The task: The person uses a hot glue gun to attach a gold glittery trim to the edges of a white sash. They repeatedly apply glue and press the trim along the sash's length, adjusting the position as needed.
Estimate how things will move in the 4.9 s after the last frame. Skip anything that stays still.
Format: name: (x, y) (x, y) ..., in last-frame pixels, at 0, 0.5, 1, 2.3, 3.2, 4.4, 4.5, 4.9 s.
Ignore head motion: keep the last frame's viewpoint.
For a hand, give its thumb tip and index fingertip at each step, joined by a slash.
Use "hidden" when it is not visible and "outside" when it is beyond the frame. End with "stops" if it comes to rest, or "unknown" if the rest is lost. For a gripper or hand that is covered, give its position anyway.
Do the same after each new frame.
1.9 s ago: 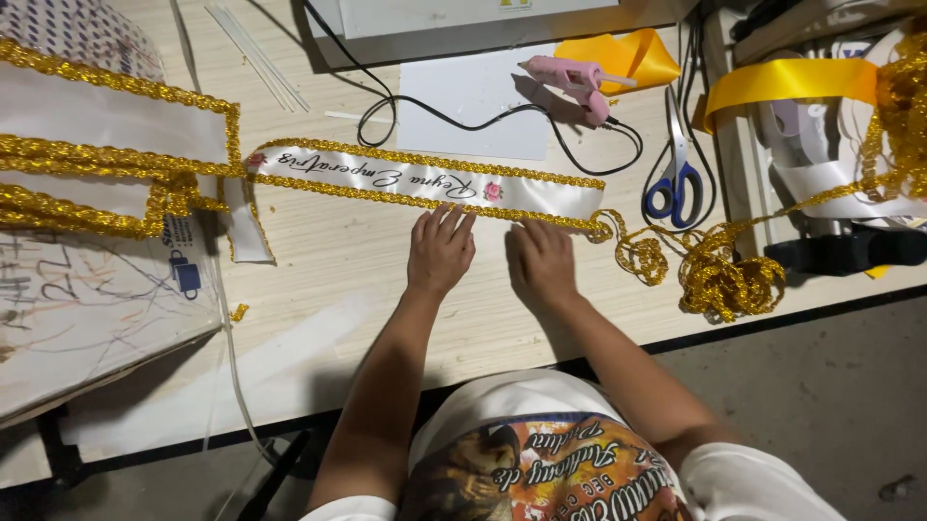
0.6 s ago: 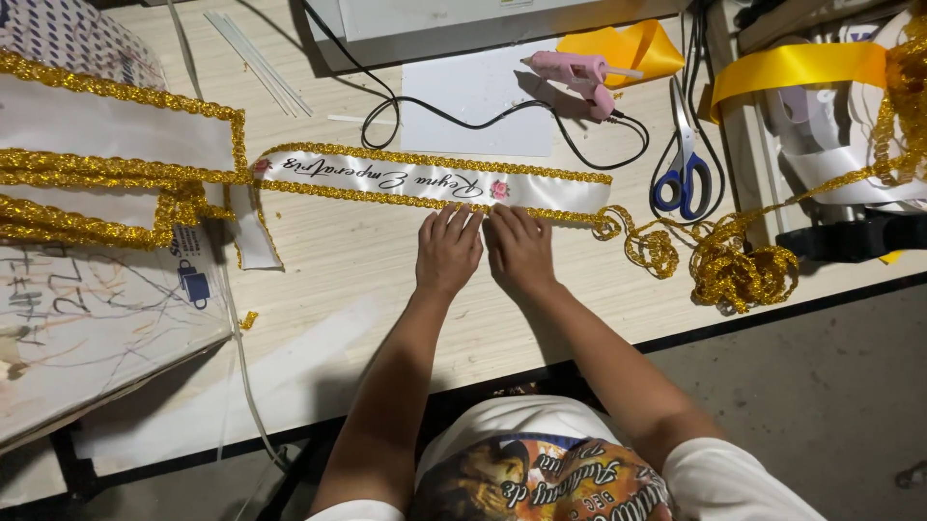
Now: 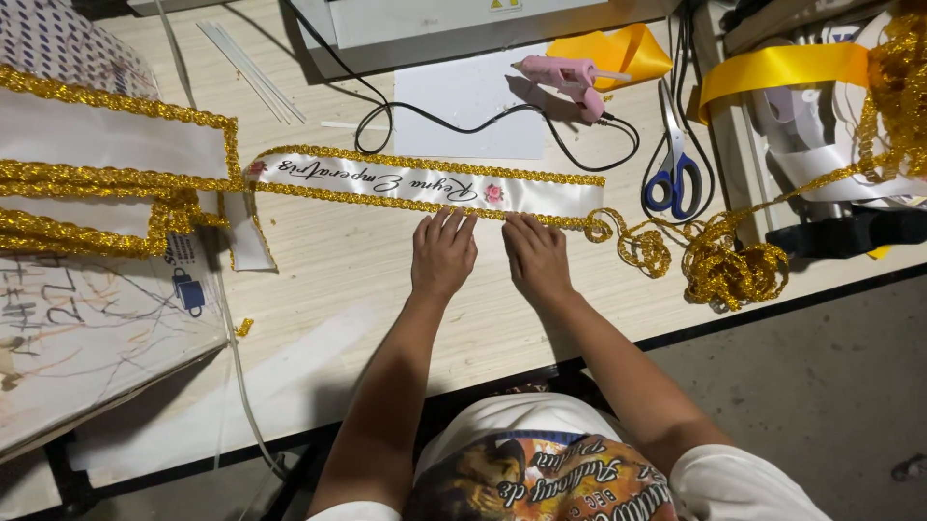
gold glittery trim: (588, 224) (589, 225) (591, 222) (591, 221) (615, 218) (626, 229) (620, 228) (613, 232)
right hand: (508, 240)/(508, 222) (526, 244)/(522, 224) (555, 237)/(546, 228) (537, 246)/(532, 222) (585, 245)/(579, 217) (634, 224)/(643, 215) (622, 212)/(630, 205) (489, 218)/(492, 209)

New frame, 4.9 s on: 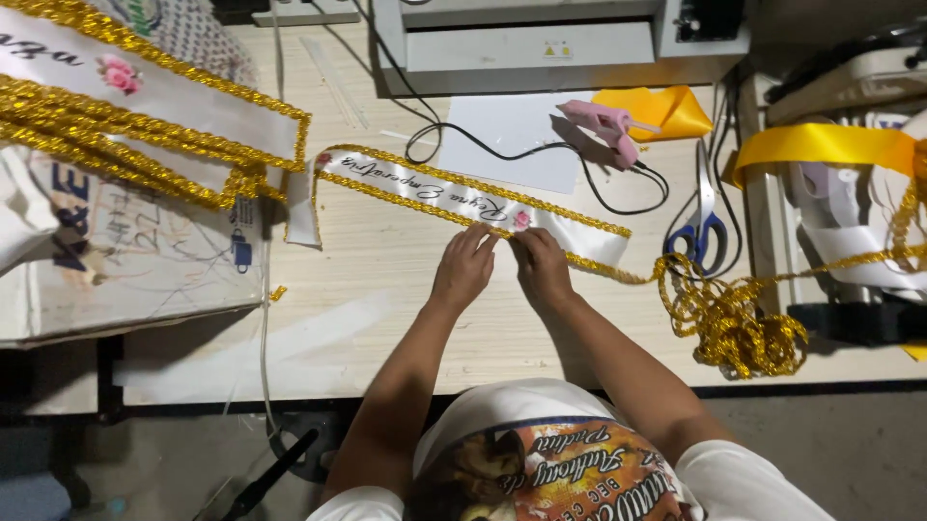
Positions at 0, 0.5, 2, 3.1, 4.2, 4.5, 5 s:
white lettered sash: (455, 198) (452, 197) (432, 159) stops
gold glittery trim: (626, 276) (624, 278) (631, 244) (611, 269) (616, 264) (593, 252) (594, 253)
left hand: (492, 255)/(495, 235) (373, 216)/(365, 208) (471, 226)/(483, 212) (467, 221)/(478, 204) (521, 228)/(517, 222) stops
right hand: (511, 243)/(516, 235) (511, 247)/(514, 239) (580, 234)/(575, 228) (546, 273)/(550, 269) (556, 246)/(559, 236) (617, 177)/(644, 155) (602, 140)/(614, 139)

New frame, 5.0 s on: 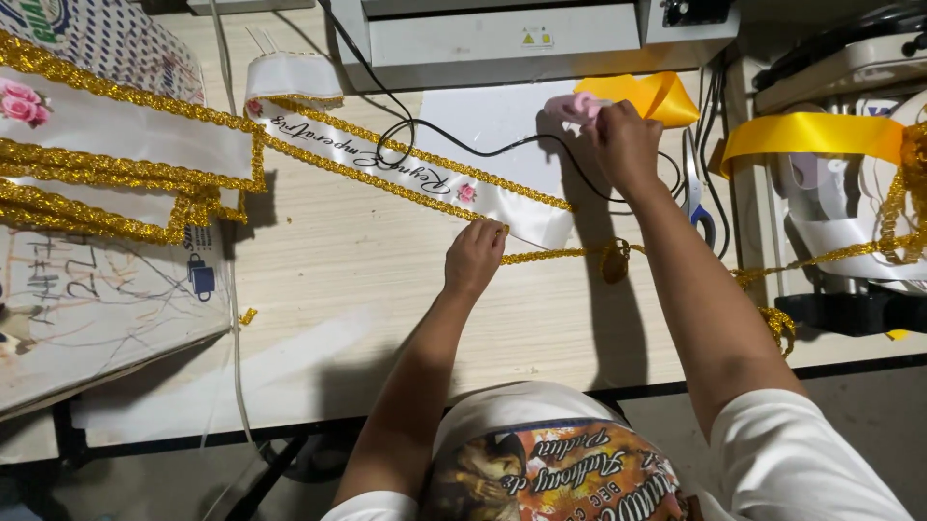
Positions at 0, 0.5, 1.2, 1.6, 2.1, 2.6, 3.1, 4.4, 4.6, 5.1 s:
gold glittery trim: (582, 252) (568, 245) (563, 248) (563, 247) (561, 246) (560, 251) (565, 256) (577, 255) stops
pink hot glue gun: (582, 110) (585, 167) (541, 203) (541, 202) (560, 210) (579, 214) (593, 219) (577, 89) (561, 90) (565, 91)
right hand: (587, 128)/(599, 127) (591, 192)/(588, 188) (552, 217)/(555, 205) (549, 216)/(554, 205) (571, 221)/(573, 211) (588, 229)/(595, 222) (601, 234)/(606, 226) (578, 111)/(580, 101) (562, 112)/(564, 105) (589, 116)/(616, 95)

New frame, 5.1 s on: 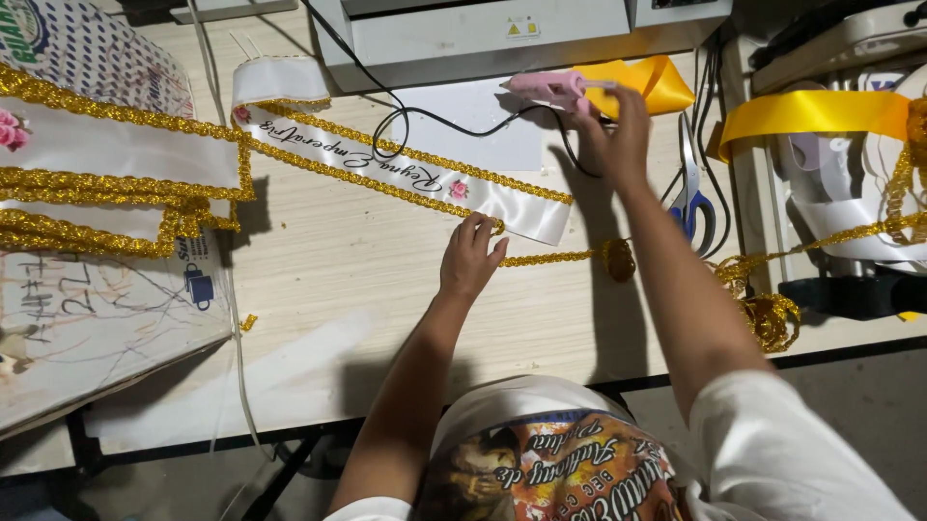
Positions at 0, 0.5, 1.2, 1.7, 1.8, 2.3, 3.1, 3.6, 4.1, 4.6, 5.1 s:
left hand: (503, 239)/(492, 221) (490, 238)/(494, 225) (491, 231)/(497, 225) (492, 245)/(497, 226) (492, 246)/(496, 226) (490, 246)/(494, 226) (497, 252)/(512, 227) stops
right hand: (581, 113)/(608, 91) (503, 259)/(503, 260) (480, 271)/(496, 268) (558, 262)/(557, 263) (561, 259)/(563, 261) (562, 244)/(572, 252) (562, 244)/(576, 239) (586, 252)/(587, 245) (521, 267)/(522, 245) (544, 276)/(545, 255) (552, 277)/(553, 257)

